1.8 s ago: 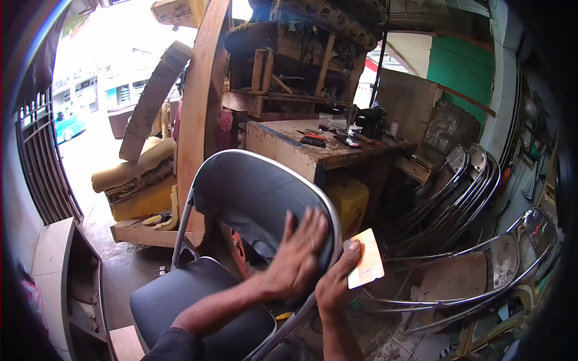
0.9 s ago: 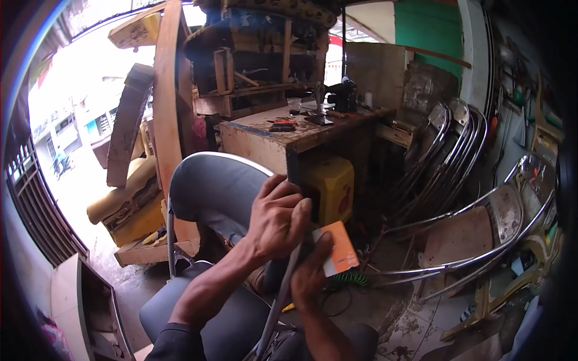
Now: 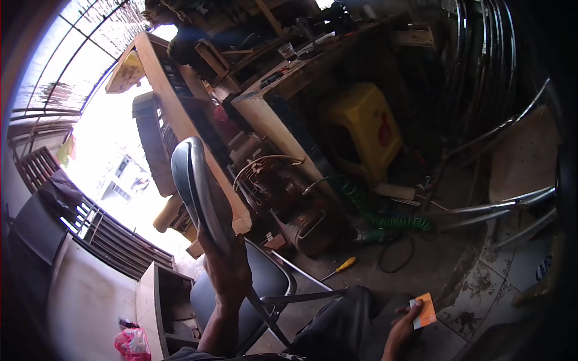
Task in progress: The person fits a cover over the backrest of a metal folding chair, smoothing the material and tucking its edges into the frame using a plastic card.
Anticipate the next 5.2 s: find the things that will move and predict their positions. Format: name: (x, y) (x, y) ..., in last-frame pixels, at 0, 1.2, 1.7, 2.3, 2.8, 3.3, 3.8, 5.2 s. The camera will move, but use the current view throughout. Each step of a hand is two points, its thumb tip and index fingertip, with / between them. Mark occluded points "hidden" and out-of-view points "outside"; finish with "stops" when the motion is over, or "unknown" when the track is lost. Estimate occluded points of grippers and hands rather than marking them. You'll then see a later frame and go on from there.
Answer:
metal folding chair with dark seat: (242, 280) (190, 280) (191, 284) (192, 282) (192, 285) (192, 280) (191, 279) (222, 284)
orange plastic card: (423, 310) (401, 266) (234, 215) (210, 215) (223, 238) (221, 253) (218, 243) (344, 324)
dark gray vinyl backrest cover: (186, 185) (185, 190) (195, 184) (197, 183) (196, 190) (199, 185) (199, 184) (232, 170)
left hand: (237, 238)/(205, 216) (243, 250)/(216, 236) (246, 256)/(237, 248) (253, 255)/(241, 252) (260, 257)/(243, 257) (254, 255)/(243, 251) (257, 257)/(243, 251) (235, 197)/(246, 179)
right hand: (420, 300)/(414, 301) (388, 262)/(395, 259) (217, 217)/(227, 214) (196, 218)/(216, 221) (214, 244)/(223, 233) (218, 264)/(226, 261) (208, 244)/(217, 243) (332, 325)/(350, 321)

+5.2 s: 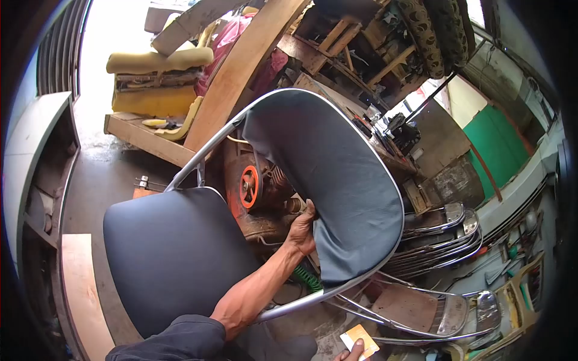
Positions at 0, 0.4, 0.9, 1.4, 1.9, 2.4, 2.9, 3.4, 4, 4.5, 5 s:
metal folding chair with dark seat: (188, 248) (185, 249) (187, 249) (184, 247) (178, 240) (183, 241) (225, 268) (218, 277) (205, 274) (234, 288) (217, 258)
orange plastic card: (359, 341) (365, 349) (363, 358) (350, 357) (344, 350) (336, 343) (424, 208) (423, 218) (418, 227) (417, 230) (414, 232)
dark gray vinyl backrest cover: (332, 180) (332, 178) (336, 176) (334, 178) (330, 176) (327, 180) (323, 177) (326, 168) (344, 194) (351, 204) (363, 198)
left hand: (310, 200)/(330, 197) (316, 202)/(331, 200) (318, 200)/(334, 201) (292, 158)/(302, 162) (283, 165)/(303, 164) (306, 186)/(314, 186) (359, 98)/(349, 95) (355, 193)/(371, 166) (274, 259)/(276, 232) (185, 270)/(184, 243) (282, 249)/(271, 255)
right hand: (358, 341)/(353, 340) (362, 349)/(356, 350) (360, 358)/(352, 359) (345, 357)/(343, 356) (341, 348)/(331, 351) (334, 339)/(319, 349) (417, 211)/(415, 197) (420, 220)/(413, 202) (418, 229)/(406, 207) (415, 233)/(405, 211) (408, 234)/(403, 213)

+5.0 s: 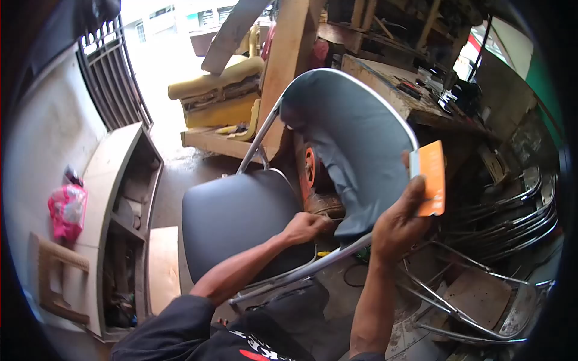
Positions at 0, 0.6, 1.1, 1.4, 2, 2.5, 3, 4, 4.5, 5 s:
metal folding chair with dark seat: (253, 217) (221, 202) (198, 217) (186, 241) (149, 252) (176, 264) (186, 267) (182, 271) stops
orange plastic card: (428, 179) (482, 175) (424, 106) (244, 83) (220, 314) (241, 316) (247, 312) (250, 309) (259, 311) (251, 312)
dark gray vinyl backrest cover: (354, 144) (338, 159) (309, 243) (263, 320) (243, 350) (275, 351) (277, 352) (254, 331) stops
left hand: (329, 218)/(325, 227) (284, 230)/(283, 271) (212, 291)/(202, 321) (178, 318)/(174, 336) (230, 349)/(226, 336) (240, 338)/(242, 341) (252, 339)/(249, 344) (244, 331)/(236, 334) (247, 329)/(240, 334) (246, 336)/(241, 335)
right hand: (415, 179)/(414, 158) (484, 171)/(453, 191) (418, 101)/(405, 118) (263, 91)/(249, 80) (235, 313)/(205, 302) (257, 315)/(234, 305) (246, 320)/(242, 312) (249, 308)/(264, 299) (255, 310)/(276, 306) (236, 317)/(267, 315)

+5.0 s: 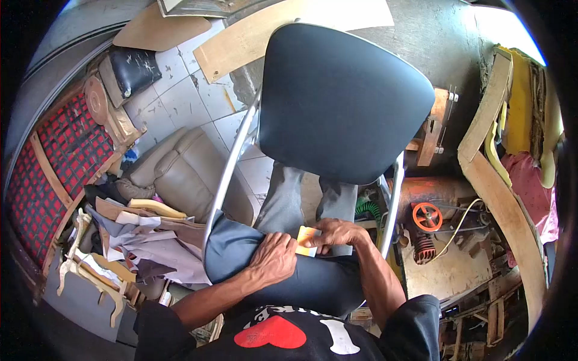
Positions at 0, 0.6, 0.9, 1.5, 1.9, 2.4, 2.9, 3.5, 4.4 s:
orange plastic card: (308, 241) (306, 218) (287, 235) (293, 231) (303, 218) (281, 231) stops
dark gray vinyl backrest cover: (296, 280) (290, 280) (286, 275) (288, 274) (284, 275) (277, 278) (276, 279) (272, 272) (283, 278)
left hand: (291, 254)/(290, 249) (271, 263)/(273, 256) (267, 259)/(263, 245) (272, 243)/(263, 240) (274, 243)/(266, 237) (272, 238)/(265, 238) (268, 240)/(265, 232) (247, 230)/(246, 232) (264, 255)/(267, 236)
right hand: (303, 245)/(307, 242) (305, 220)/(307, 224) (285, 239)/(285, 239) (292, 234)/(292, 233) (310, 223)/(306, 207) (270, 250)/(272, 238) (271, 241)/(279, 239) (269, 240)/(277, 239) (267, 235)/(273, 234)

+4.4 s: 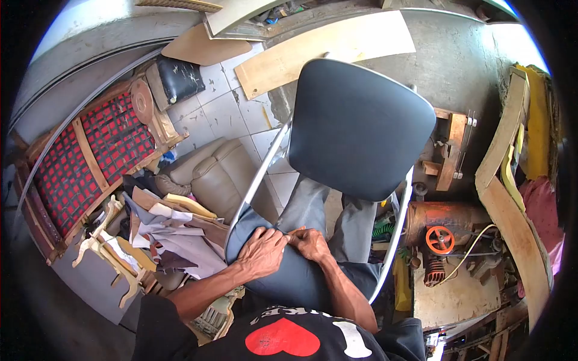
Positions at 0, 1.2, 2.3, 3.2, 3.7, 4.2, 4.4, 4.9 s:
left hand: (281, 251)/(285, 235) (287, 244)/(284, 239) (285, 250)/(288, 245) (291, 249)/(286, 240) (291, 248)/(287, 240) (282, 245)/(282, 239) (265, 246)/(267, 236) (270, 239)/(267, 231)
right hand: (286, 236)/(292, 237) (312, 240)/(312, 219) (298, 242)/(300, 245) (296, 240)/(300, 245) (294, 245)/(301, 249) stops

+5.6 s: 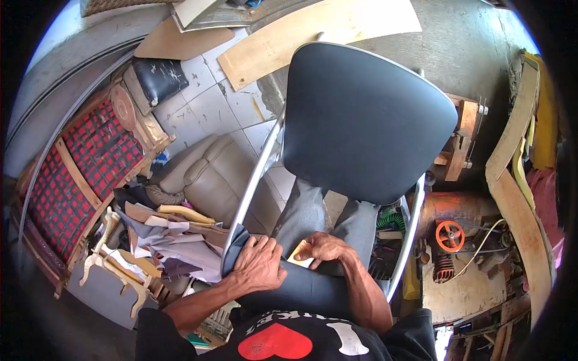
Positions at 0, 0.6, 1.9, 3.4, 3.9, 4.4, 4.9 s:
orange plastic card: (301, 255) (296, 245) (301, 230) (268, 241) (265, 246) (262, 250) (269, 252)
dark gray vinyl backrest cover: (296, 289) (297, 286) (289, 285) (286, 281) (287, 283) (285, 282) (292, 283)
left hand: (281, 268)/(274, 256) (281, 264)/(275, 252) (245, 260)/(241, 247) (245, 243)/(237, 239) (258, 246)/(251, 242) (252, 243)/(247, 239) (268, 269)/(268, 255)
right hand: (296, 258)/(302, 256) (293, 246)/(299, 245) (296, 228)/(298, 231) (269, 242)/(276, 243) (273, 253)/(273, 253) (265, 247)/(267, 249) (267, 251)/(268, 251)

